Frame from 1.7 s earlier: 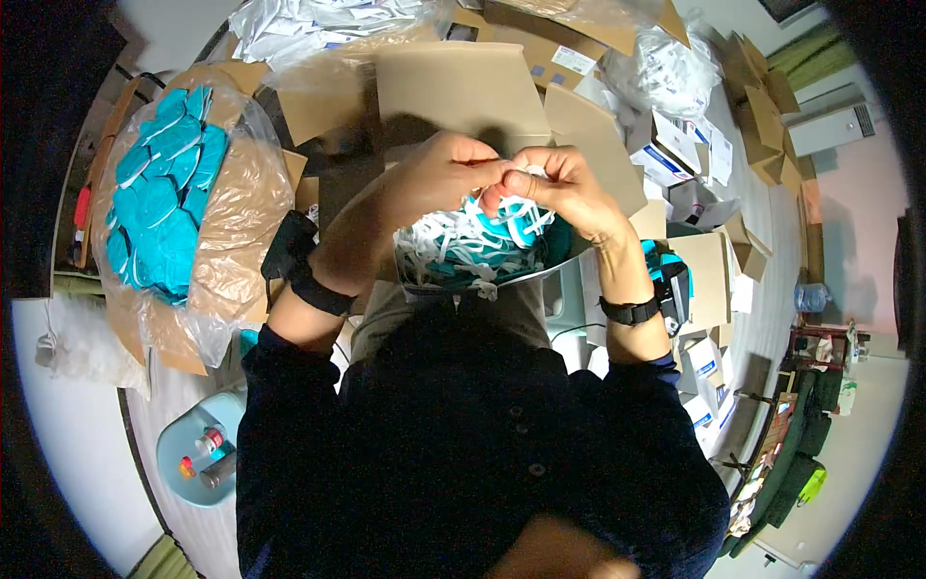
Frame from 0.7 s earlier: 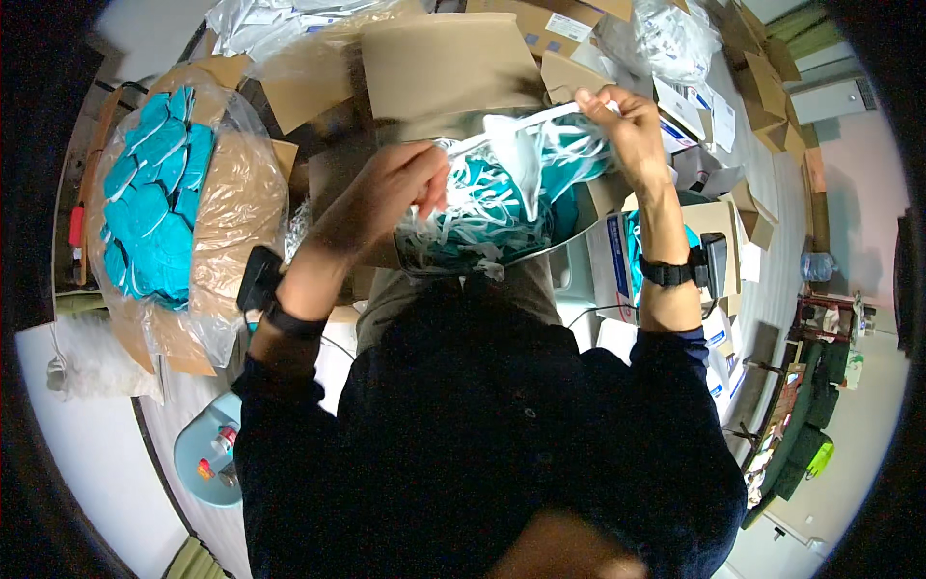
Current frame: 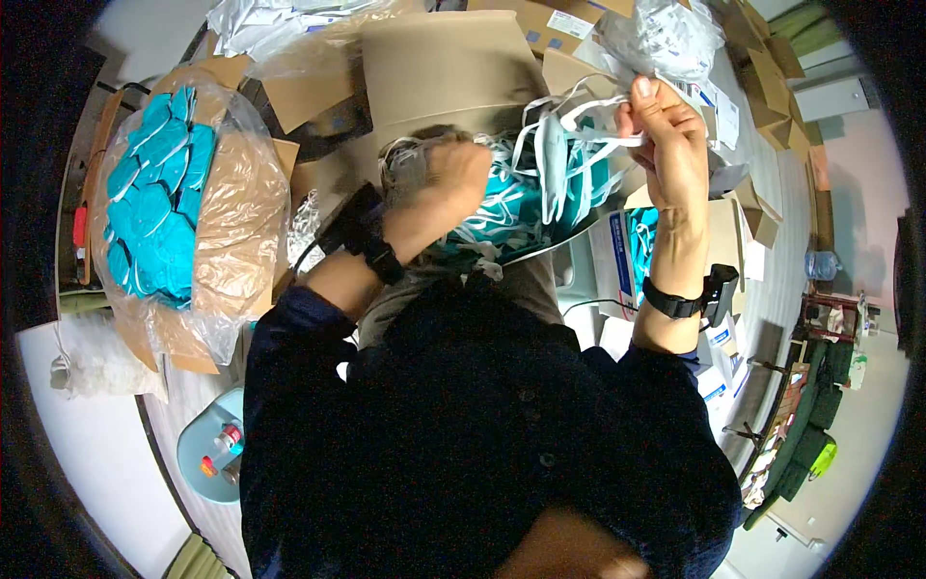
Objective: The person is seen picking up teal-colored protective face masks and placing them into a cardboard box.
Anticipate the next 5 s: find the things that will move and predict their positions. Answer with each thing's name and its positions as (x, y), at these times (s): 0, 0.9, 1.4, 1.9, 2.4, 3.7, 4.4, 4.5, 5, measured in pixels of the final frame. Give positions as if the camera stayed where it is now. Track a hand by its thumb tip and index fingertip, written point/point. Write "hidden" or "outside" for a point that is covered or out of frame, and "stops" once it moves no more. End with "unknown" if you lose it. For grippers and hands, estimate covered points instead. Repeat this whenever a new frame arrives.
bunch of teal face masks: (576, 171) (573, 195) (557, 189) (544, 165) (571, 171) (543, 173) (527, 179) stops
teal face mask: hidden (545, 111) (548, 102) (549, 109) (525, 147) (506, 191) (487, 192) (486, 192) (495, 195)
left hand: (476, 176)/(467, 171) (494, 119)/(485, 110) (513, 166)/(510, 171) (402, 112)/(391, 98) (475, 98)/(494, 123) (493, 153)/(480, 188) (477, 121)/(497, 146) (490, 132)/(497, 144) (508, 152)/(512, 153)
right hand: (641, 81)/(629, 111) (581, 89)/(571, 94) (577, 79)/(563, 84) (565, 99)/(562, 113) (641, 81)/(625, 77) (553, 87)/(553, 98) (522, 117)/(525, 125) (525, 125)/(526, 130) (527, 125)/(524, 133)

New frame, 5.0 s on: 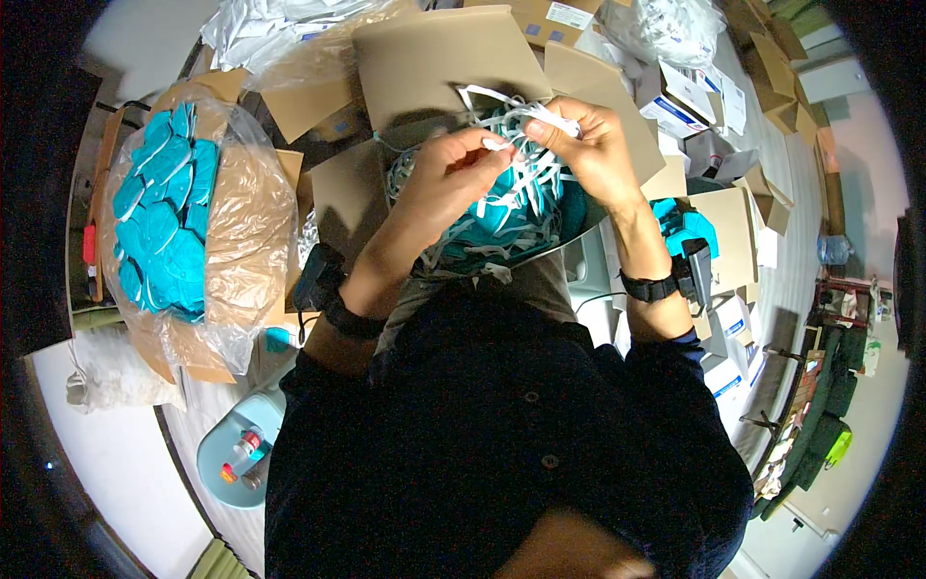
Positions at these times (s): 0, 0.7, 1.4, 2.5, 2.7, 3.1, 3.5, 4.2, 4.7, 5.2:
bunch of teal face masks: (535, 185) (546, 165) (552, 177) (600, 198) (605, 198) (603, 202) (601, 208) (591, 224) (570, 210) (555, 210)
teal face mask: (499, 200) (520, 169) (534, 213) (602, 222) (607, 220) (601, 222) (600, 224) (590, 228) (571, 218) (554, 217)
teal face mask: hidden hidden hidden hidden hidden (510, 191) (499, 122) (542, 99) (542, 82) (537, 79)
left hand: (510, 156)/(515, 155) (501, 155)/(503, 192) (470, 163)/(495, 175) (476, 192)/(473, 178) (505, 213)/(498, 204) (482, 187)/(479, 186) (448, 112)/(452, 104) (480, 72)/(457, 61) (498, 108)/(500, 123) (531, 131)/(530, 138)
right hand: (528, 127)/(526, 135) (548, 73)/(556, 84) (556, 104)/(559, 117) (693, 99)/(669, 108) (703, 103)/(678, 109) (694, 108)/(672, 118) (679, 112)/(660, 123) (587, 127)/(579, 125) (585, 102)/(573, 101) (572, 93)/(562, 96)

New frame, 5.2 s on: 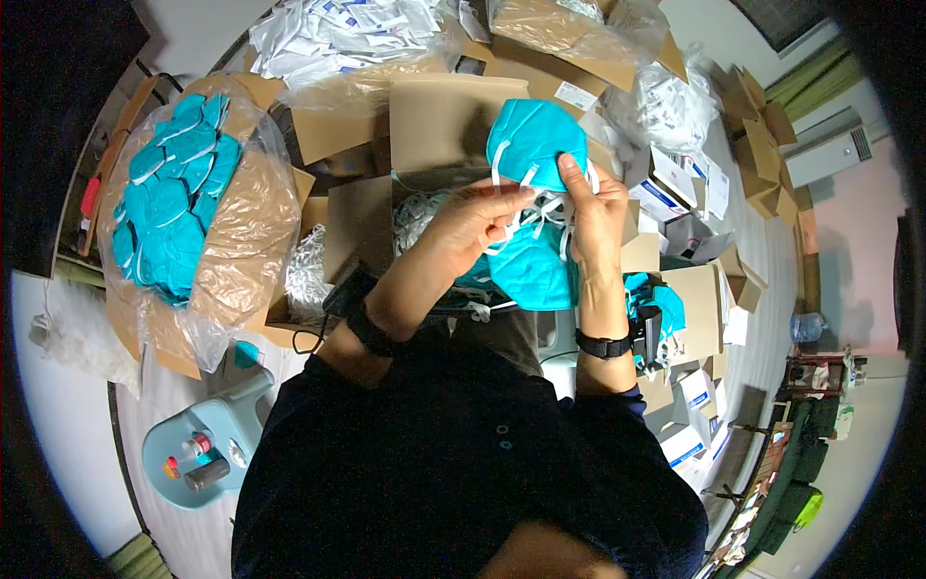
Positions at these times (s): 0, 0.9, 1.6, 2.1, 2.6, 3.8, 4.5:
bunch of teal face masks: (535, 261) (552, 257) (546, 259) (563, 248) (593, 247) (560, 296) (538, 279)
teal face mask: (534, 266) (550, 271) (552, 271) (570, 257) (607, 267) hidden hidden
teal face mask: (537, 148) (497, 176) (494, 232) (499, 243) (553, 221) hidden hidden
teal face mask: hidden hidden hidden hidden hidden (508, 165) (562, 152)
left hand: (525, 191)/(524, 197) (491, 146)/(487, 189) (507, 193)/(487, 228) (454, 204)/(446, 212) (500, 247)/(490, 241) (496, 127)/(488, 116) (531, 195)/(521, 187)
right hand: (563, 162)/(555, 165) (598, 167)/(587, 156) (539, 178)/(541, 183) (553, 164)/(555, 183) (661, 148)/(637, 164) (518, 216)/(553, 180) (589, 171)/(575, 159)

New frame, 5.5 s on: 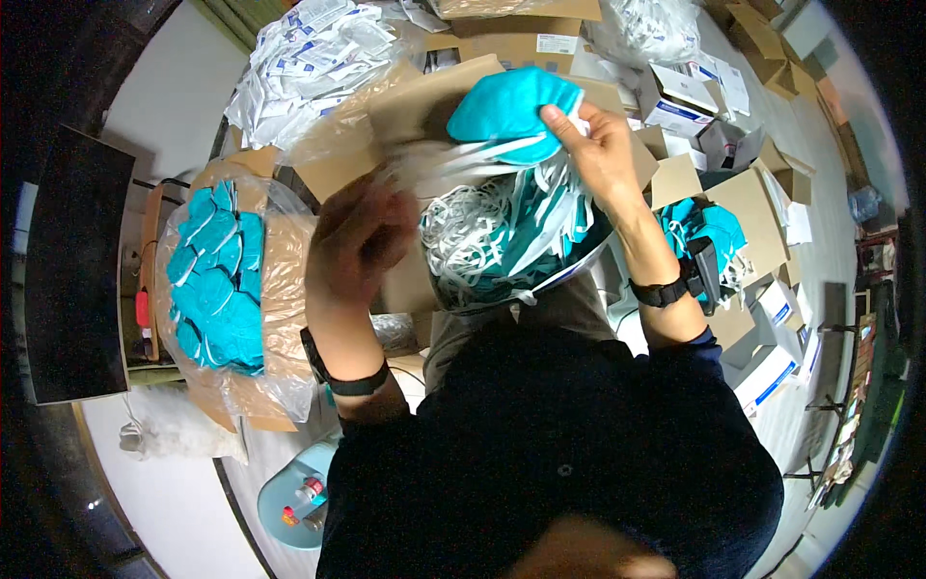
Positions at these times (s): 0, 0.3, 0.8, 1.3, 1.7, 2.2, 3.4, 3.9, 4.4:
bunch of teal face masks: (553, 206) (580, 209) (550, 228) (552, 225) (593, 182) (580, 188) (568, 224) (562, 223) (553, 225)
teal face mask: (514, 116) (464, 204) (493, 229) (477, 146) (564, 150) (528, 120) hidden hidden hidden
left hand: (372, 199)/(402, 218) (445, 157)/(471, 179) (501, 191)/(502, 221) (526, 191)/(524, 228) (487, 254)/(479, 283) (484, 189)/(489, 168) (459, 162)/(455, 159) (465, 184)/(456, 176) (501, 211)/(482, 205)
right hand: (551, 109)/(543, 110) (579, 120)/(575, 99) (520, 172)/(509, 162) (553, 121)/(547, 121) (618, 83)/(606, 80) (610, 94)/(593, 83) (531, 149)/(529, 153) (533, 129)/(532, 141) (536, 119)/(527, 128)

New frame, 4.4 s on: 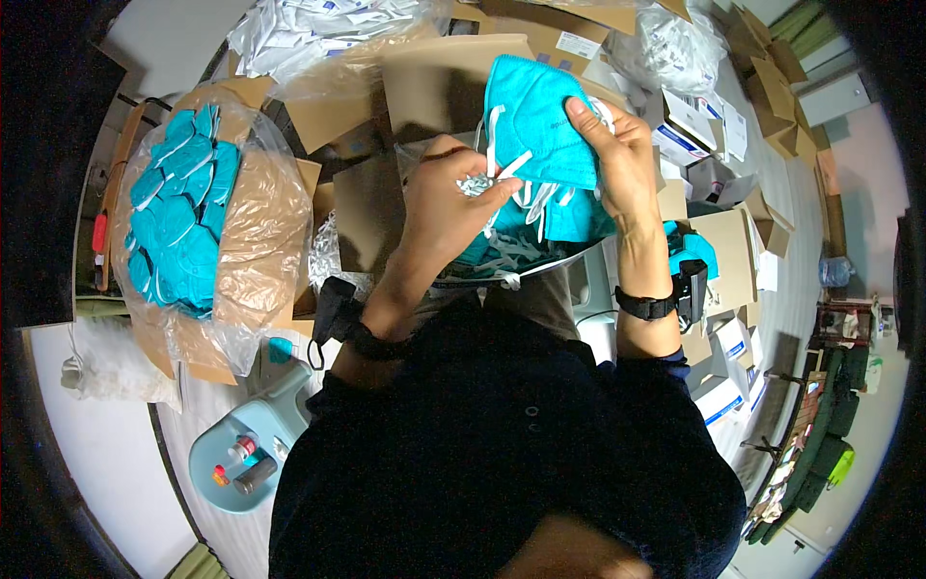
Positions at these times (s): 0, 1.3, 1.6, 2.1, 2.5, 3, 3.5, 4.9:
bunch of teal face masks: (561, 211) (540, 218) (541, 214) (586, 161) (583, 158) (617, 163) (627, 177) (575, 189)
teal face mask: (540, 123) (495, 208) (502, 127) (567, 117) (542, 92) (601, 103) (617, 108) hidden
teal face mask: hidden hidden hidden hidden (519, 206) (526, 207) (539, 210) (548, 91)
left hand: (509, 185)/(490, 175) (509, 162)/(503, 179) (530, 168)/(519, 187) (502, 217)/(489, 238) (503, 156)/(527, 134) (516, 192)/(521, 173) (522, 185)/(525, 183) (490, 112)/(483, 109)
right hand: (572, 104)/(558, 110) (524, 160)/(513, 149) (568, 114)/(562, 104) (639, 100)/(638, 88) (644, 74)/(624, 68) (706, 99)/(689, 94) (712, 103)/(693, 101) (586, 103)/(594, 129)

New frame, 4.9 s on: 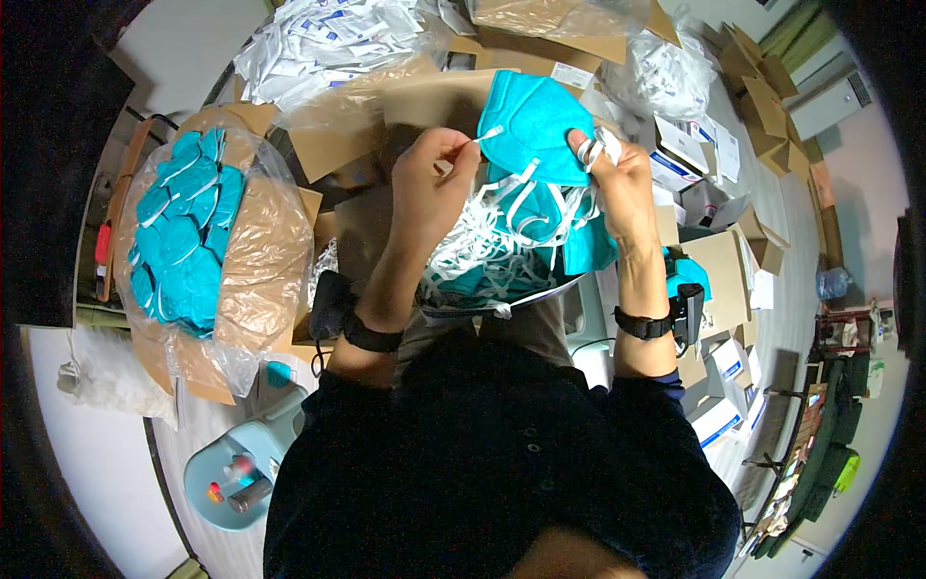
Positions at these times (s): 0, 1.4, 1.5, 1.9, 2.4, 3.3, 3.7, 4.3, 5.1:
bunch of teal face masks: (561, 220) (560, 246) (559, 240) (543, 216) (532, 191) (543, 160) (541, 164) (540, 178) (526, 257)
teal face mask: (535, 127) (437, 256) (430, 257) (487, 157) (498, 182) (499, 146) (494, 149) (498, 173) hidden
left hand: (482, 149)/(476, 146) (528, 154)/(529, 207) (533, 170)/(530, 213) (544, 179)/(530, 217) (512, 226)/(499, 252) (501, 222)/(495, 204) (494, 221)/(485, 215) (465, 287)/(458, 271) (437, 135)/(441, 126)
right hand: (572, 138)/(580, 163) (523, 220)/(507, 186) (521, 219)/(508, 203) (568, 155)/(559, 145) (581, 125)/(579, 119) (596, 87)/(591, 77) (595, 93)/(589, 82) (596, 113)/(585, 107) (539, 179)/(530, 171)

